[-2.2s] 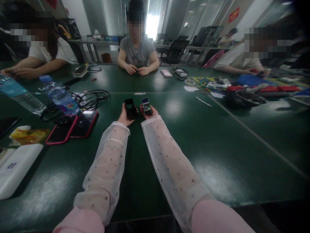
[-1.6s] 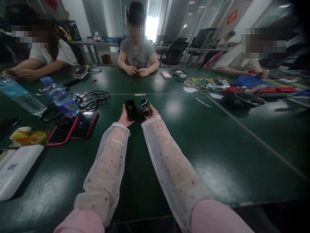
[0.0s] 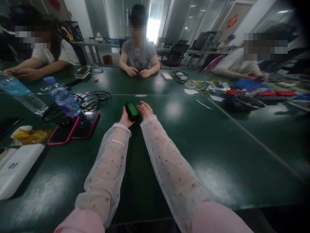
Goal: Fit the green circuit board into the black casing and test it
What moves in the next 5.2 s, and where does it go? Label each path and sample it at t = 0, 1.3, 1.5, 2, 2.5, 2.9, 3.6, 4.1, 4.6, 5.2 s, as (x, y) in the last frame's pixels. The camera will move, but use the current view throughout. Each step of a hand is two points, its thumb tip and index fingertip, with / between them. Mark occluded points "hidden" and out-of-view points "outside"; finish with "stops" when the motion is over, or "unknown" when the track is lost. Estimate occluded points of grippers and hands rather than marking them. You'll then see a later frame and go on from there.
black casing: (132, 111) (141, 109) (142, 109) (143, 109) (136, 103) (131, 108) (130, 111) stops
green circuit board: (132, 110) hidden hidden hidden (143, 109) (144, 109) (145, 110) (144, 109) (145, 101) (135, 104)
left hand: (124, 106)/(135, 108) (144, 109)/(139, 108) (146, 109)/(140, 107) (147, 109)/(139, 104) (139, 104)/(132, 100) (124, 101)/(136, 105) (123, 105)/(135, 107) (123, 105)/(136, 107) (122, 105)/(136, 108) (125, 104)/(137, 105)

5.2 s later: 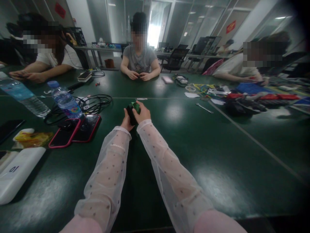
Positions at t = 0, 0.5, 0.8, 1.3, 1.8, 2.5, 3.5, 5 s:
black casing: (132, 116) (133, 115) (133, 114) (133, 115) (133, 115) (135, 115) (134, 116) (140, 109)
green circuit board: (136, 108) (133, 114) (133, 113) (133, 113) (133, 113) (136, 114) (137, 114) (148, 115)
left hand: (126, 108)/(138, 109) (124, 109)/(137, 111) (124, 109)/(136, 111) (125, 108)/(136, 112) (126, 106)/(137, 111) (136, 109)/(138, 111) (138, 110)/(138, 111) (138, 104)/(139, 105)
right hand: (134, 110)/(136, 102) (142, 106)/(142, 104) (149, 112)/(147, 110) stops

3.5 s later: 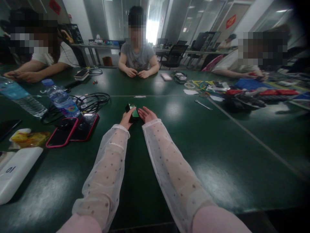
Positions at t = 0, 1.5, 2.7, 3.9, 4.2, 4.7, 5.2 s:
black casing: (132, 113) (138, 106) (133, 113) stops
green circuit board: (135, 112) (146, 112) stops
left hand: (136, 108)/(136, 109) (136, 101)/(137, 102) (126, 105)/(137, 110) stops

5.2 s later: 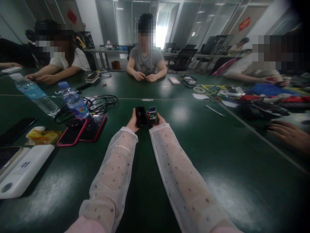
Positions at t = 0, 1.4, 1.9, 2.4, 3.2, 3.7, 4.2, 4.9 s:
black casing: (141, 116) (139, 118) (139, 118) (140, 117) (140, 115) (140, 116) (146, 117) (151, 115)
green circuit board: (153, 115) (144, 111) (142, 115) (140, 116) (140, 115) (141, 114) hidden hidden
left hand: (135, 109)/(145, 113) (135, 108)/(147, 111) (136, 109)/(146, 112) (133, 109)/(144, 112) (140, 110)/(144, 111) (143, 115)/(145, 113) (147, 111)/(146, 112) (154, 116)/(148, 110)
right hand: (157, 113)/(150, 110) (142, 108)/(145, 103) (143, 107)/(145, 104) (156, 113)/(153, 111) (156, 113)/(153, 112) (156, 113)/(152, 112) (154, 112)/(150, 110) (155, 113)/(147, 111)

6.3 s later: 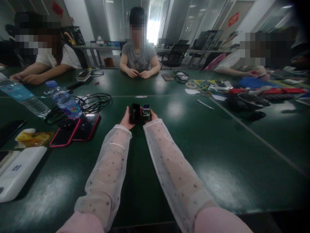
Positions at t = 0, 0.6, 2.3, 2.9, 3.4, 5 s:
black casing: (135, 113) (133, 113) (134, 115) (131, 113) (132, 113) (143, 111)
green circuit board: (146, 113) (146, 113) (137, 112) (131, 112) (132, 112) hidden
right hand: (150, 109)/(142, 107) (150, 109)/(142, 107) (138, 103)/(139, 102) (149, 110)/(146, 109) stops

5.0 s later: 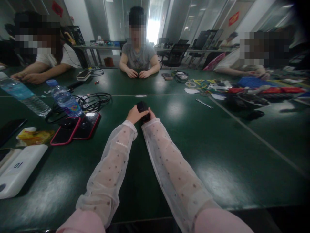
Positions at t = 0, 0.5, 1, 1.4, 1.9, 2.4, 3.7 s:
black casing: (143, 110) (142, 104) (130, 111) stops

